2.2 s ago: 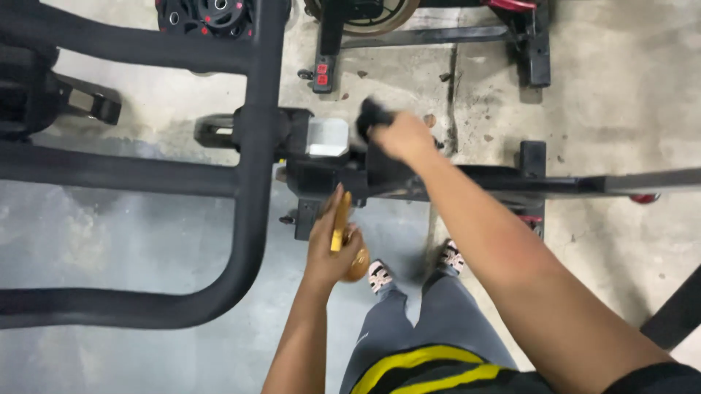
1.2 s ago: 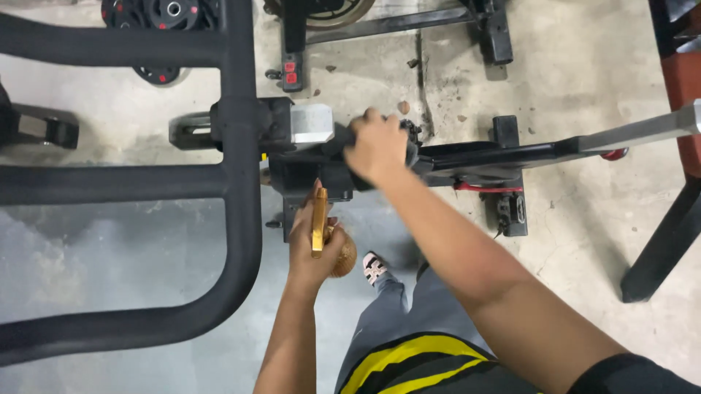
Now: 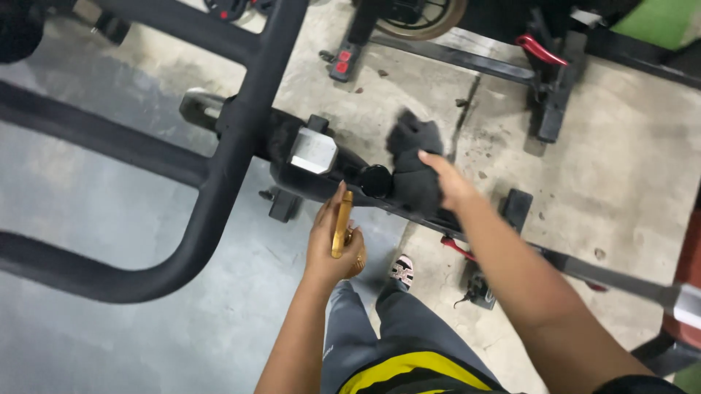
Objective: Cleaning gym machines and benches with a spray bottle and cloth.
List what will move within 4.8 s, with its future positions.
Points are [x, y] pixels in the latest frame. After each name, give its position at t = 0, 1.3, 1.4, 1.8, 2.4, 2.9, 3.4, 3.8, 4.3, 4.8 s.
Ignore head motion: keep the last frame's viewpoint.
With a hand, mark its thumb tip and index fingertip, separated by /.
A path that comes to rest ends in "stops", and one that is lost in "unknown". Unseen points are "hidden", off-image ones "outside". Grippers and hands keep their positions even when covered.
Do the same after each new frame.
amber spray bottle with gold trigger: [348, 241] [345, 241] [346, 244] [342, 247] [328, 248] [295, 251] [276, 253] [290, 250] [309, 234] [266, 250]
dark gray cleaning cloth: [414, 162] [378, 177] [392, 193] [412, 207] [416, 207] [387, 217] [297, 190] [366, 216] [357, 222] [295, 196]
left hand: [357, 230]/[342, 183] [355, 236]/[332, 197] [355, 238]/[332, 200] [351, 241]/[333, 204] [338, 245]/[328, 205] [307, 237]/[303, 215] [290, 237]/[283, 216] [302, 235]/[296, 213] [320, 214]/[314, 207] [269, 236]/[244, 207]
right hand: [420, 158]/[408, 164] [385, 172]/[381, 169] [399, 181]/[395, 175] [405, 185]/[405, 186] [416, 195]/[429, 195] [378, 218]/[391, 206] [292, 197]/[282, 187] [386, 230]/[386, 221] [368, 238]/[369, 214] [267, 184]/[264, 170]

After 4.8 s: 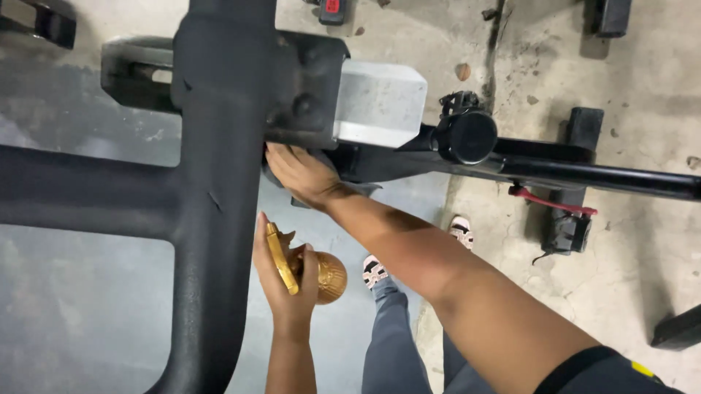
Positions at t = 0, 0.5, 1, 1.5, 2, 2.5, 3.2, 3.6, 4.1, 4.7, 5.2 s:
amber spray bottle with gold trigger: [309, 270] [314, 272] [314, 272] [322, 269] [316, 272] [302, 280] [305, 290] [305, 295] [311, 289] [353, 256] [421, 208]
dark gray cleaning cloth: [323, 181] [401, 181] [300, 177] [371, 181] [290, 177] [318, 173] [329, 137] [309, 133] [344, 173] [335, 175] [485, 186]
left hand: [307, 249]/[262, 217] [316, 248]/[278, 216] [312, 252]/[272, 226] [324, 250]/[292, 216] [320, 253]/[283, 222] [308, 263]/[278, 243] [307, 275]/[271, 235] [309, 273]/[273, 235] [316, 268]/[282, 231] [356, 239]/[326, 204] [422, 204]/[398, 153]
right hand: [283, 174]/[274, 156] [440, 181]/[416, 173] [324, 184]/[298, 175] [416, 190]/[392, 181] [321, 177]/[293, 162] [336, 175]/[308, 166] [248, 132]/[250, 123] [283, 149]/[254, 124] [377, 183]/[339, 179] [392, 194]/[368, 184] [514, 180]/[501, 155]

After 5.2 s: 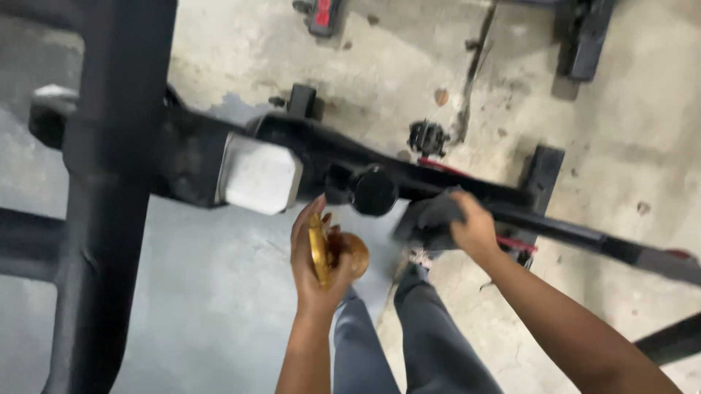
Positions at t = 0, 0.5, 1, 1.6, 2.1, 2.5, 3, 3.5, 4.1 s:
amber spray bottle with gold trigger: [335, 252] [328, 240] [334, 243] [332, 235] [333, 240] [316, 277] [283, 316] [270, 320] [249, 374]
dark gray cleaning cloth: [427, 222] [284, 123] [269, 125] [253, 137] [271, 119] [343, 163] [342, 140] [217, 142] [238, 125]
left hand: [340, 247]/[318, 202] [338, 233]/[317, 198] [347, 237]/[326, 211] [341, 230]/[322, 191] [340, 226]/[326, 198] [329, 267]/[307, 223] [295, 281]/[269, 249] [273, 269]/[235, 244] [241, 327]/[177, 304]
right hand: [452, 220]/[444, 196] [305, 147]/[288, 126] [275, 137]/[268, 136] [261, 145]/[256, 129] [313, 154]/[273, 143] [338, 167]/[319, 155] [368, 155]/[363, 138] [226, 193]/[227, 119] [223, 139]/[254, 101]

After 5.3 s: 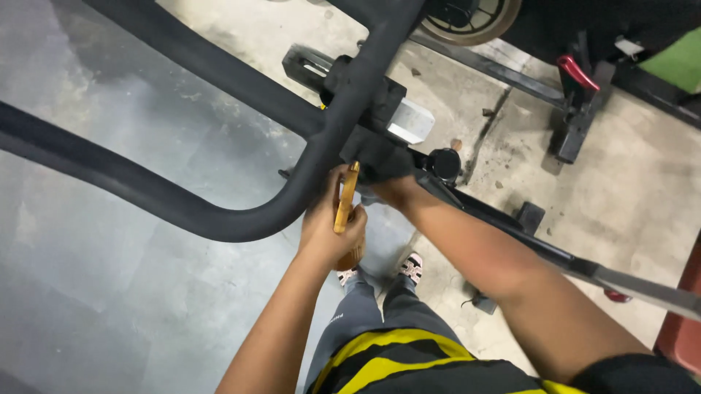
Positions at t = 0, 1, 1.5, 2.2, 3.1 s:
amber spray bottle with gold trigger: [348, 221] [343, 232] [342, 237] [356, 210] [376, 225]
dark gray cleaning cloth: [378, 156] [380, 160] [390, 165] [394, 120] [399, 83]
left hand: [360, 208]/[347, 167] [356, 221]/[346, 180] [357, 222]/[347, 180] [371, 196]/[357, 149] [384, 195]/[346, 155]
right hand: [357, 171]/[355, 158] [397, 140]/[402, 115] [411, 138]/[419, 117] [398, 131]/[415, 101] [404, 46]/[418, 4]

